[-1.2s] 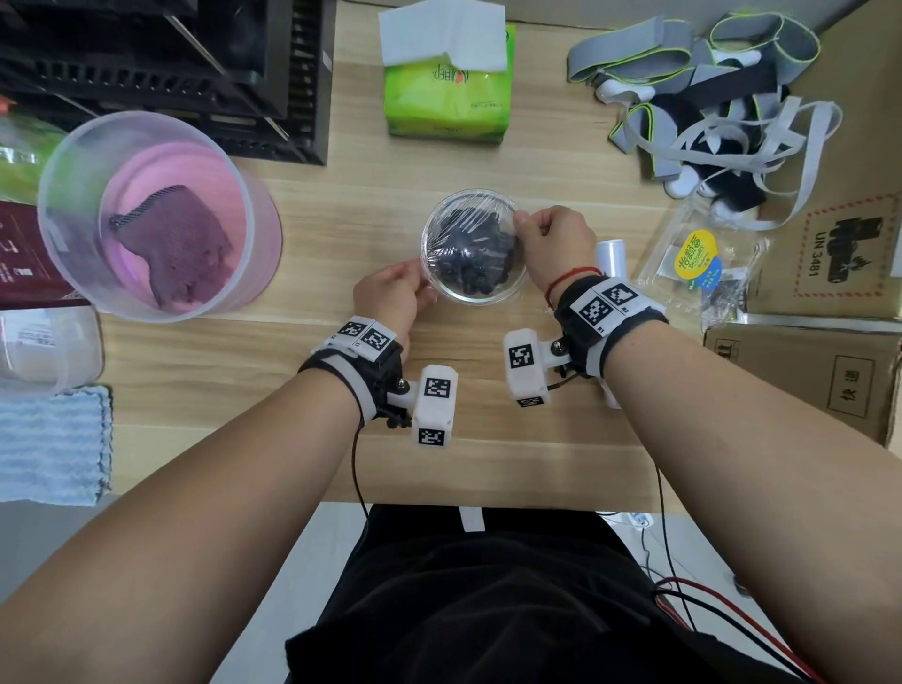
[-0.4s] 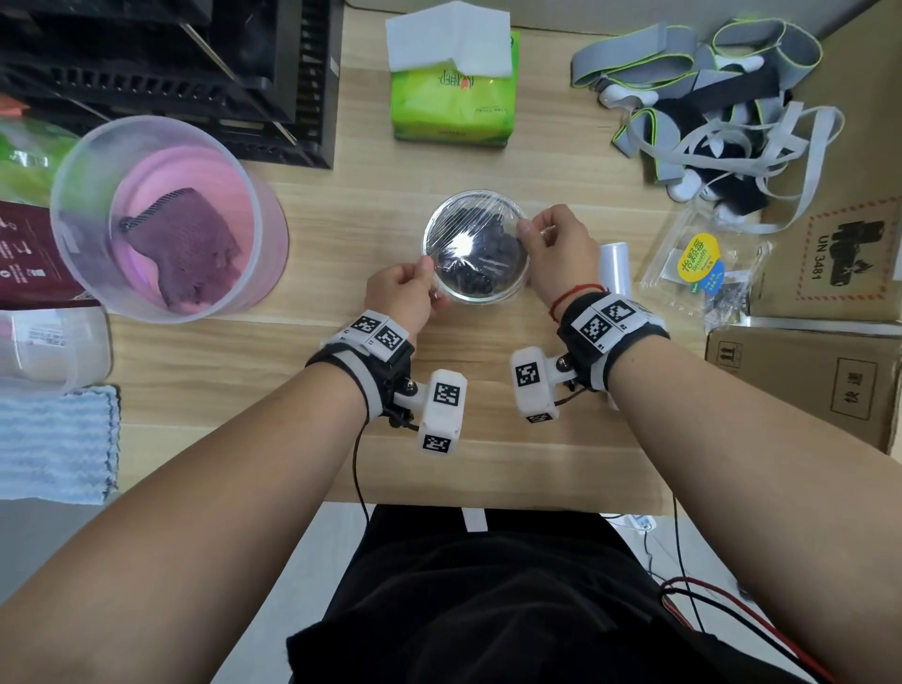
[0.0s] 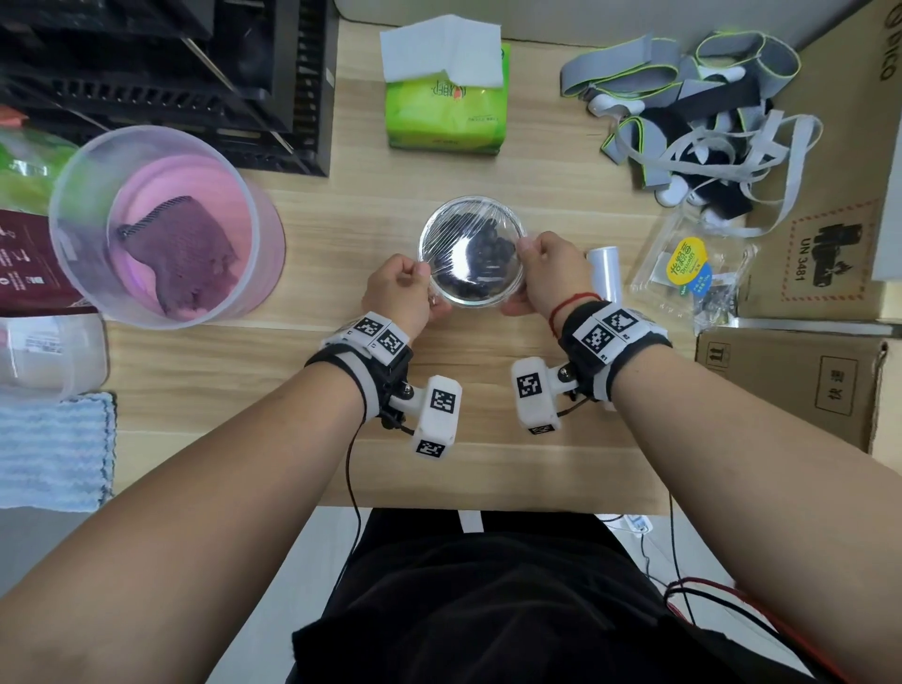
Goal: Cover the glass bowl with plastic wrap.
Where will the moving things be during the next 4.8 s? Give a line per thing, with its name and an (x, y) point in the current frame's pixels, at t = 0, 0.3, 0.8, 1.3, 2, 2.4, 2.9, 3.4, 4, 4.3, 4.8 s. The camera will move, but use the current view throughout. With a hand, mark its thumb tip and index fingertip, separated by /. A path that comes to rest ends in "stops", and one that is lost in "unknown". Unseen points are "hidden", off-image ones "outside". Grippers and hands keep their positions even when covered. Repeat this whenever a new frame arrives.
left hand: (423, 267)/(427, 282) (426, 265)/(427, 280) (426, 261)/(415, 253) (426, 261)/(418, 252) (431, 261)/(424, 253) (430, 258)/(423, 250) (437, 266)/(427, 254) (446, 285)/(425, 263) (444, 286)/(424, 263) (447, 282)/(427, 264) (492, 307)/(440, 192)
right hand: (520, 240)/(523, 265) (505, 256)/(511, 269) (520, 292)/(519, 287) (512, 305)/(499, 308) (516, 228)/(517, 247) (505, 256)/(519, 268) (497, 276)/(503, 267) (489, 295)/(504, 307) (492, 306)/(504, 316) (491, 311)/(495, 315) (489, 298)/(503, 306)

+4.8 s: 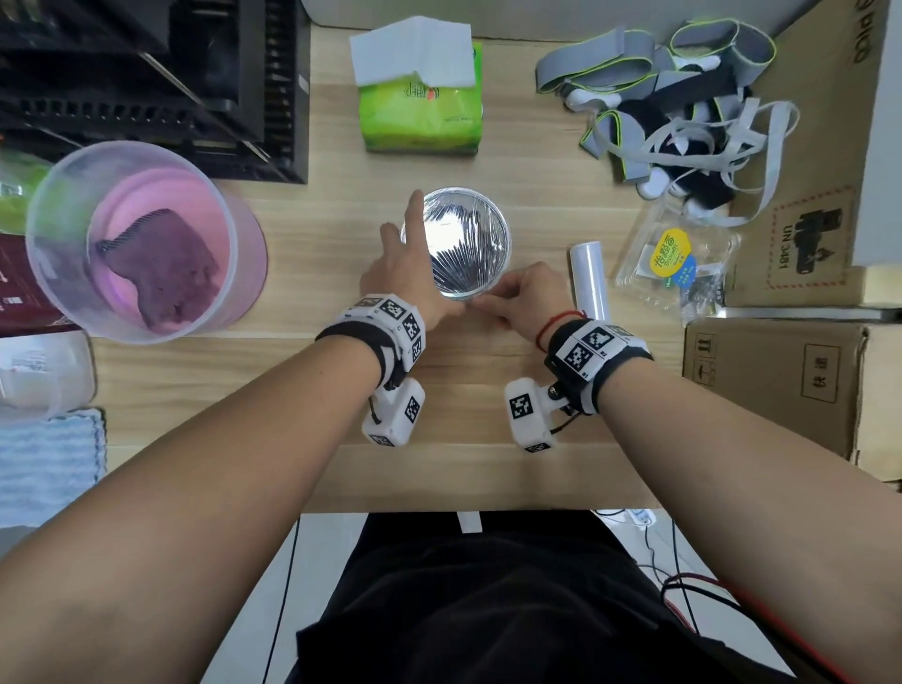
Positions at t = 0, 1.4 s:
left hand: (475, 308)/(418, 195) (411, 247)/(410, 220)
right hand: (473, 299)/(487, 306) (503, 241)/(511, 251)

